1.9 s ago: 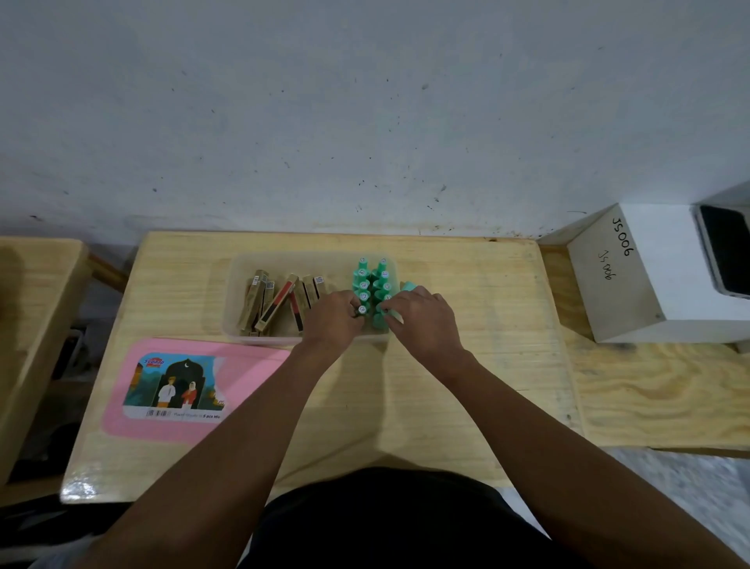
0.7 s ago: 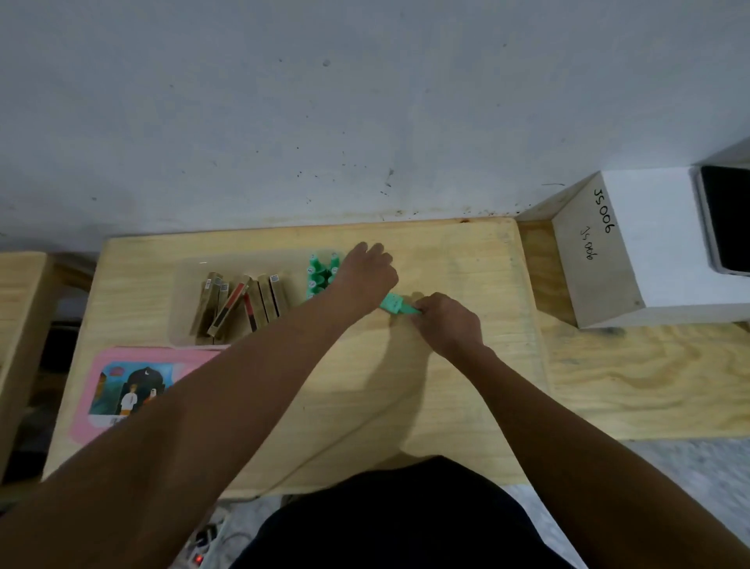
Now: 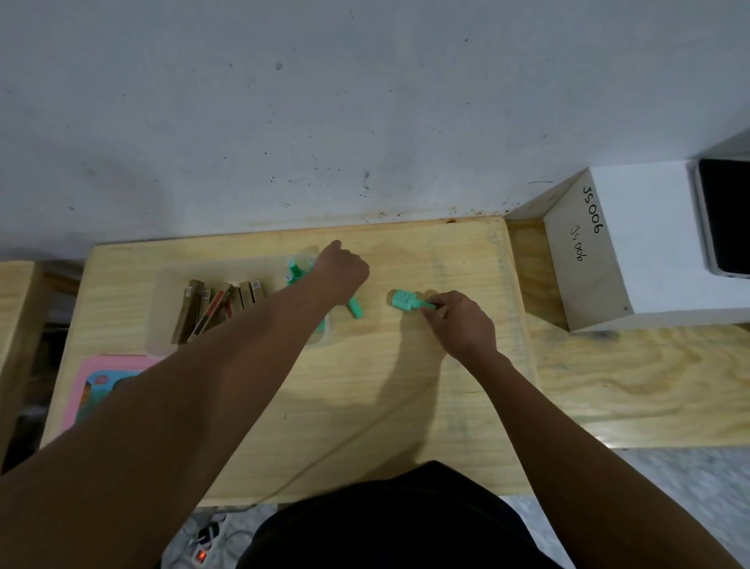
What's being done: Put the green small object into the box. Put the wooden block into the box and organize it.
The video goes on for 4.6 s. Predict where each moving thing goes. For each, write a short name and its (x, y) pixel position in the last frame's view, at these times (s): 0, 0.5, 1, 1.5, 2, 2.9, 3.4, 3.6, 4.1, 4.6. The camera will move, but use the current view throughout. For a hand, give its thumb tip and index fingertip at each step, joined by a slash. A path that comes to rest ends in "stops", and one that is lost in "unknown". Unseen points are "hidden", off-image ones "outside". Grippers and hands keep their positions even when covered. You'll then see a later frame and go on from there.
small green bottle: (409, 302) (417, 297) (408, 281) (301, 324) (261, 357) (262, 353) stops
small green bottle: (354, 307) (380, 296) (373, 275) (265, 332) (271, 341) (274, 341) (262, 346) (259, 349) (251, 354) (251, 354)
left hand: (343, 293)/(348, 286) (383, 293)/(383, 283) (375, 257)/(372, 254) (276, 309)/(266, 300) (290, 340)/(284, 331) (299, 337)/(295, 337) (295, 342)/(286, 342) (291, 342)/(280, 344) (212, 294)/(209, 290) (148, 328)/(151, 315)
right hand: (425, 303)/(429, 293) (433, 299)/(438, 292) (432, 280)/(432, 272) (350, 291)/(346, 280) (318, 320)/(313, 306) (306, 332)/(302, 318) (309, 331)/(307, 323) (309, 332)/(304, 323) (317, 315)/(327, 291) (326, 315)/(333, 289)

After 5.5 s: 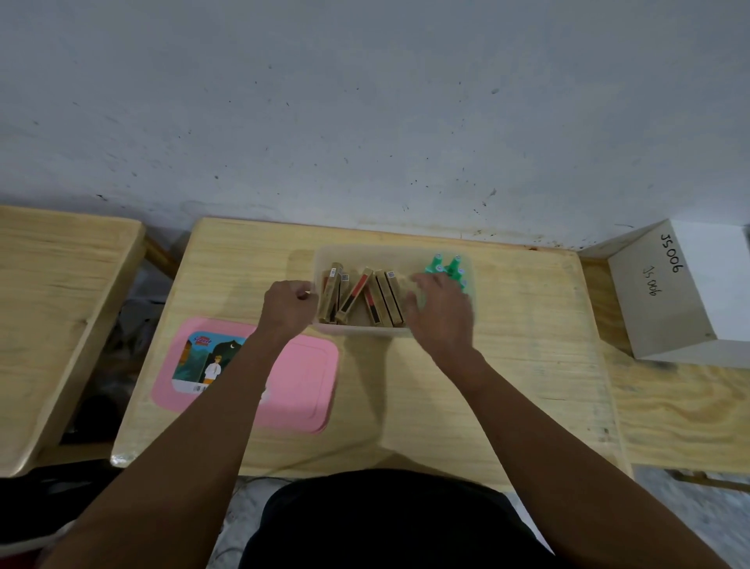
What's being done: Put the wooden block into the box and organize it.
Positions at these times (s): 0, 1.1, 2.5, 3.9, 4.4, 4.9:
right hand: (412, 290)/(413, 277) (322, 290)/(333, 300) (318, 297)/(325, 275) (347, 284)/(346, 282) (348, 301)/(347, 299) (341, 299)/(346, 294)

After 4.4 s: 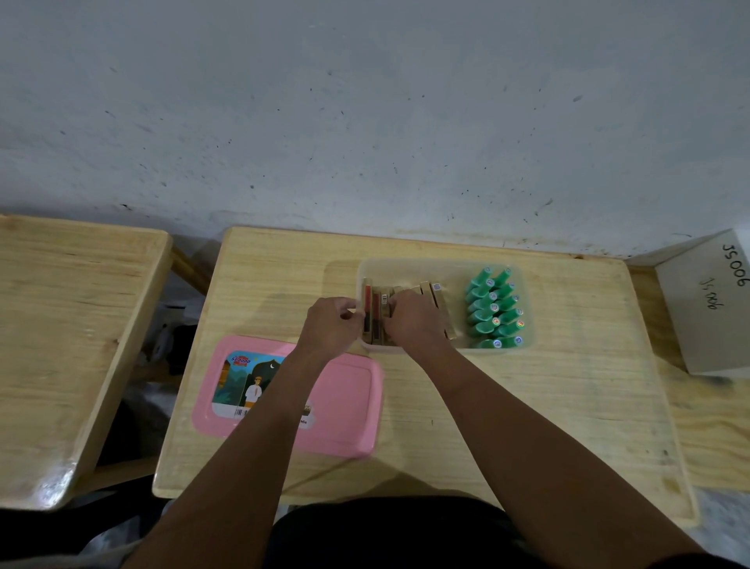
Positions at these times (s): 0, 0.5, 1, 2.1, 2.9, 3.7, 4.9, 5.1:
slim gold carton with red and black stripe: hidden hidden (393, 304) (376, 310) stops
slim gold carton with red and black stripe: hidden hidden hidden hidden (414, 312) (392, 310) (386, 313) (386, 313)
slim gold carton with red and black stripe: hidden hidden hidden hidden (423, 304) hidden (408, 313) (404, 312)
right hand: (391, 316)/(389, 314) (384, 315)/(389, 309) (386, 311)/(399, 296) (377, 305)/(381, 315) (410, 299)/(428, 309) (395, 317)/(399, 317) (410, 318)/(421, 315) (407, 318)/(421, 320)

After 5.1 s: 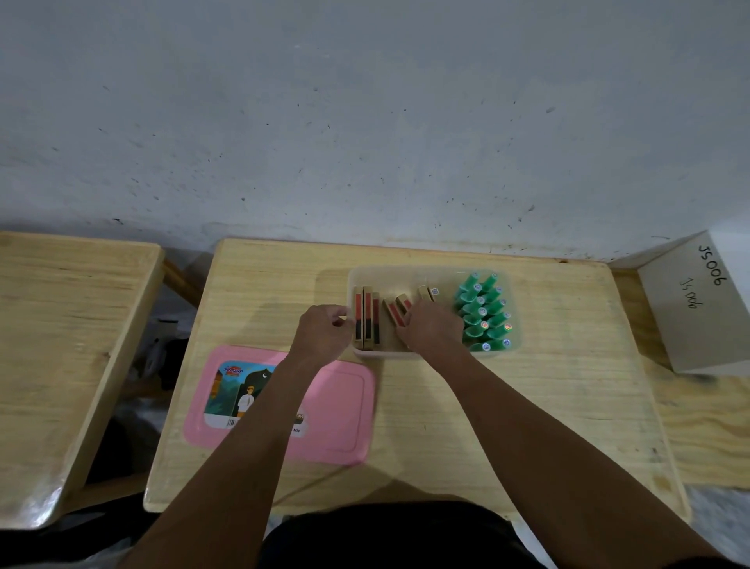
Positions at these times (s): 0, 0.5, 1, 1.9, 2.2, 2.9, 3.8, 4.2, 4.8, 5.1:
slim gold carton with red and black stripe: (395, 318) (377, 317) stops
slim gold carton with red and black stripe: (405, 305) (406, 308) (407, 312) (386, 320) (387, 321) (387, 321) hidden hidden hidden hidden
slim gold carton with red and black stripe: (424, 296) (424, 296) (424, 296) (424, 296) (425, 298) (402, 309) (386, 317) (392, 313) (387, 318) (386, 318)
right hand: (397, 325)/(411, 326) (375, 317)/(380, 326) (414, 297)/(415, 306) (390, 319)/(394, 328) (430, 301)/(430, 305) (392, 315)/(405, 309) (385, 314)/(387, 314) (385, 315)/(395, 309) (390, 320)/(395, 311) (386, 316)/(389, 308)

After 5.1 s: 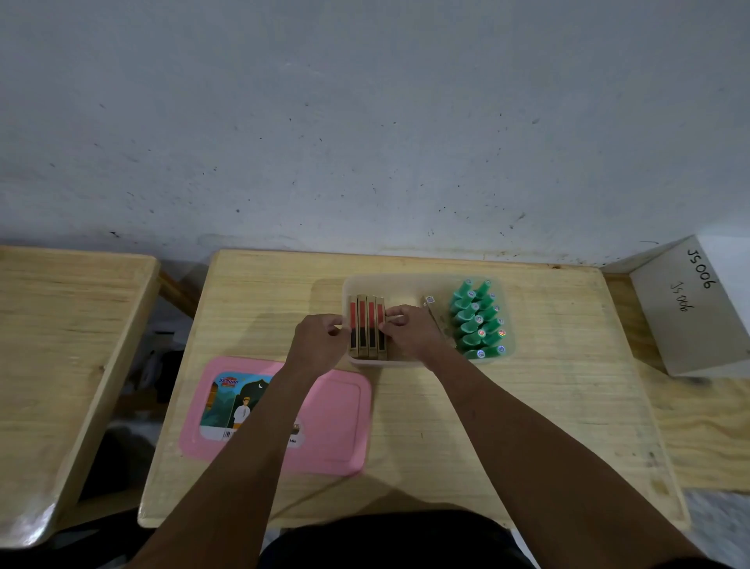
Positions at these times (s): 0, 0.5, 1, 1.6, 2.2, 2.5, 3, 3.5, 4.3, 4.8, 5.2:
slim gold carton with red and black stripe: (434, 311) (426, 309) (397, 324) (397, 320) (391, 322) (391, 321) (397, 317) (400, 316) (399, 317) (394, 324) (390, 326)
right hand: (382, 325)/(385, 316) (428, 324)/(430, 313) (397, 311)/(399, 313) (392, 328)/(401, 339) (388, 326)/(395, 318) (389, 329)/(397, 318) (404, 318)/(402, 314) (399, 321)/(407, 316) (403, 325)/(405, 317) (403, 326)/(397, 332) (396, 329)/(390, 330)

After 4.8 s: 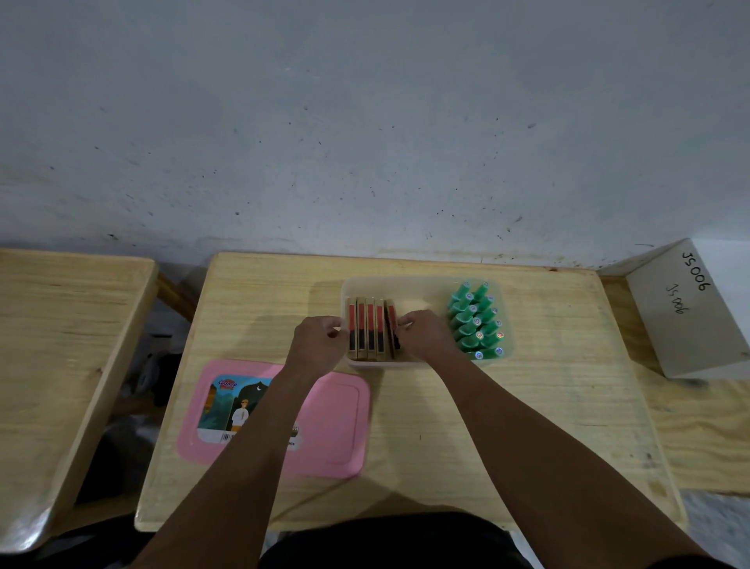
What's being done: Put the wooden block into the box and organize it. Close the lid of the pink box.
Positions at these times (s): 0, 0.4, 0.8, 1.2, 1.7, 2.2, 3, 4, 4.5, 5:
pink lid with picture label: (274, 419) (274, 419) (274, 419) (274, 419) (274, 419) (284, 418) (390, 342) (430, 322) stops
left hand: (345, 328)/(341, 318) (343, 328)/(346, 322) (344, 323)/(346, 321) (344, 323)/(344, 318) (294, 336)/(276, 329) (232, 398)/(194, 395) (288, 322)/(295, 329) (345, 310)/(340, 299) (345, 303)/(340, 295) (346, 298)/(342, 292)
right hand: (402, 328)/(395, 334) (394, 331)/(389, 333) (413, 311)/(413, 301) (498, 322)/(503, 304) (396, 359)/(389, 344) (344, 411)/(365, 383) (484, 300)/(478, 294) (509, 294)/(503, 289) (505, 289)/(499, 284) (504, 286)/(498, 283)

